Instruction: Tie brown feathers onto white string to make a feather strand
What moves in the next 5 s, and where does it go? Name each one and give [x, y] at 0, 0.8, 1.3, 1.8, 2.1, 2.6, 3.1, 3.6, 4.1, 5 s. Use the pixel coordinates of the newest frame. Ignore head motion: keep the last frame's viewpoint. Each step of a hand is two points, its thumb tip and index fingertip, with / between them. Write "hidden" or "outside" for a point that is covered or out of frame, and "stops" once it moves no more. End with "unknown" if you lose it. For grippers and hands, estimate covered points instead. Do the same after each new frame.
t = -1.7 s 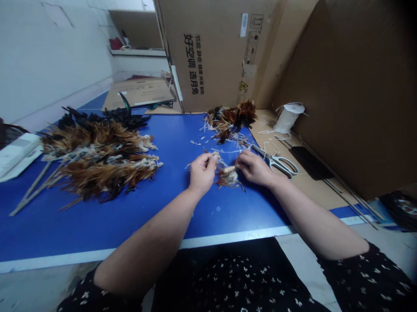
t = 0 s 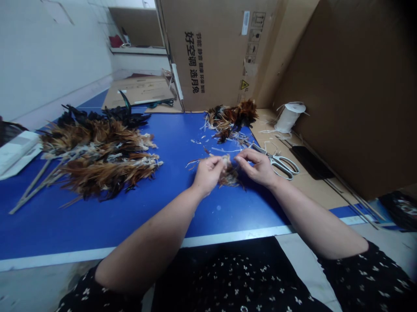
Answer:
small brown feather bundle: [226, 163] [214, 155] [229, 173] [231, 173] [229, 172] [219, 156] [224, 160] [228, 170] [229, 168] [227, 166]
small pile of loose brown feathers: [230, 177] [227, 193] [235, 197] stops
left hand: [228, 160]/[227, 166] [215, 152]/[217, 155] [236, 168]/[233, 175] [236, 171]/[235, 176] [235, 167]/[233, 171] [220, 153]/[221, 157] [227, 159]/[227, 163] [234, 166]/[231, 170] [235, 166]/[231, 170] [230, 159]/[230, 164]
right hand: [237, 161]/[235, 163] [237, 195]/[237, 191] [236, 170]/[228, 163] [237, 169]/[232, 167] [236, 167]/[228, 161] [237, 175]/[232, 173] [234, 172]/[232, 173] [235, 167]/[233, 163] [236, 163]/[236, 166] [234, 161]/[235, 164]

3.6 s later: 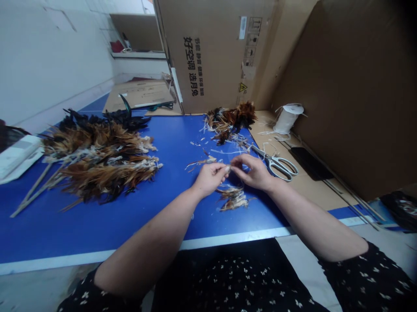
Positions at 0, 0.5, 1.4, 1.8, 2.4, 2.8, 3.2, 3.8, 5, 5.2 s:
small brown feather bundle: [227, 172] [228, 170] [226, 168] [226, 167] [225, 166] [225, 165] [228, 168] [218, 160] [226, 167] [222, 164]
left hand: [232, 168]/[230, 172] [233, 167]/[230, 172] [228, 161]/[228, 165] [231, 163]/[227, 169] [230, 161]/[224, 169] [230, 161]/[225, 168] [233, 166]/[231, 172] [219, 155]/[221, 160] [230, 161]/[227, 167] [227, 159]/[222, 166]
right hand: [233, 169]/[232, 165] [235, 165]/[235, 168] [232, 163]/[233, 166] [234, 162]/[236, 165] [244, 152]/[247, 156] [234, 164]/[233, 163] [233, 165]/[234, 168] [237, 180]/[234, 178] [232, 167]/[237, 170] [234, 168]/[234, 167]

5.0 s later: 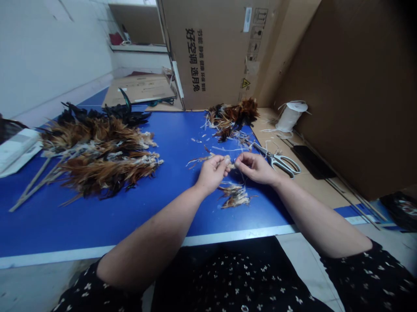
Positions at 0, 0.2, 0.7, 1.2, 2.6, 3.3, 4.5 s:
small brown feather bundle: [228, 164] [224, 161] [227, 164] [230, 167] [229, 169] [210, 151] [210, 151]
left hand: [233, 158]/[229, 164] [229, 156]/[224, 163] [234, 160]/[229, 167] [235, 164]/[233, 170] [235, 164]/[235, 169] [213, 146]/[214, 154] [212, 145]/[213, 152]
right hand: [235, 164]/[239, 167] [237, 165]/[236, 164] [237, 166]/[237, 166] [238, 164]/[233, 159] [236, 164]/[229, 159] [244, 153]/[240, 151] [233, 140]/[234, 140]

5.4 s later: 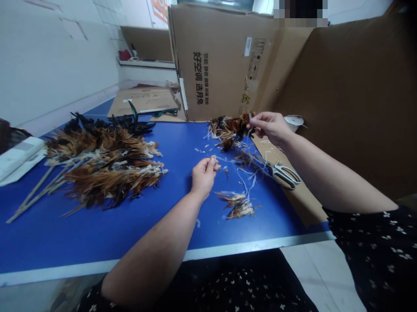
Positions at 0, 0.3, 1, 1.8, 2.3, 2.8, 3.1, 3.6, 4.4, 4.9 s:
small brown feather bundle: [214, 161] [215, 162] [213, 161] [214, 162] [221, 167] [225, 166] [224, 165] [234, 179] [228, 173] [226, 177]
length of white string: [250, 130] [275, 106] [264, 132] [233, 132] [227, 160] [230, 165] [228, 168] [236, 173] [230, 164] [231, 166]
left hand: [217, 157]/[217, 163] [217, 157]/[218, 163] [215, 157]/[216, 162] [216, 157]/[217, 162] [227, 163]/[217, 151] [228, 165]/[225, 164] [226, 164]/[222, 164] [238, 178]/[233, 179] [227, 167]/[225, 169] [228, 166]/[226, 165]
right hand: [253, 119]/[257, 120] [276, 97]/[281, 98] [265, 128]/[266, 127] [228, 130]/[234, 132] [227, 160]/[229, 162] [227, 167]/[226, 169] [227, 170]/[227, 174] [236, 171]/[236, 173] [229, 165]/[228, 167] [230, 170]/[229, 172]

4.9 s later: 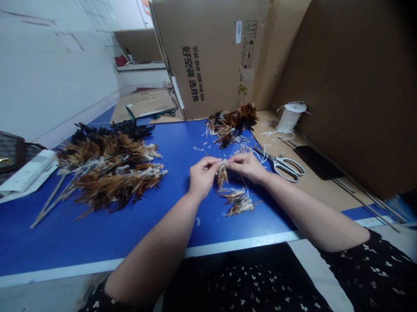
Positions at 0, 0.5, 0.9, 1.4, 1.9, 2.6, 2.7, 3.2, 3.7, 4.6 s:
small brown feather bundle: [222, 173] [226, 176] [226, 185] [227, 188] [229, 186] [230, 181] [230, 180] [228, 183] [225, 171] [223, 172]
length of white string: [227, 162] [228, 166] [232, 170] [230, 168] [230, 167] [229, 168] [228, 167] [228, 169] [226, 166] [225, 163]
left hand: [223, 163]/[222, 161] [226, 164]/[224, 165] [231, 171]/[227, 170] [235, 176]/[229, 175] [233, 173]/[228, 172] [231, 172]/[226, 170] [230, 171]/[224, 170] [231, 173]/[224, 173] [225, 167]/[221, 170] [222, 167]/[218, 169]
right hand: [225, 166]/[226, 168] [227, 168]/[229, 171] [231, 169]/[236, 171] [228, 169]/[232, 172] [231, 169]/[227, 166] [229, 168]/[231, 169] [229, 169]/[231, 170] [229, 168]/[226, 167] stops

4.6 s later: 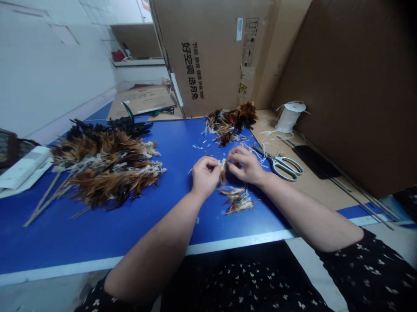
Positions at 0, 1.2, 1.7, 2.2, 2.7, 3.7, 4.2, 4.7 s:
left hand: [222, 165]/[217, 167] [225, 164]/[218, 167] [223, 162]/[219, 164] [225, 162]/[224, 164] [219, 159]/[219, 157] [222, 161]/[219, 161] [223, 162]/[219, 163] [221, 159]/[218, 164]
right hand: [229, 165]/[226, 164] [228, 166]/[229, 168] [227, 162]/[229, 167] [224, 165]/[227, 172] [225, 159]/[225, 163] [227, 164]/[230, 168] [237, 155]/[240, 162] [281, 168]/[284, 166]

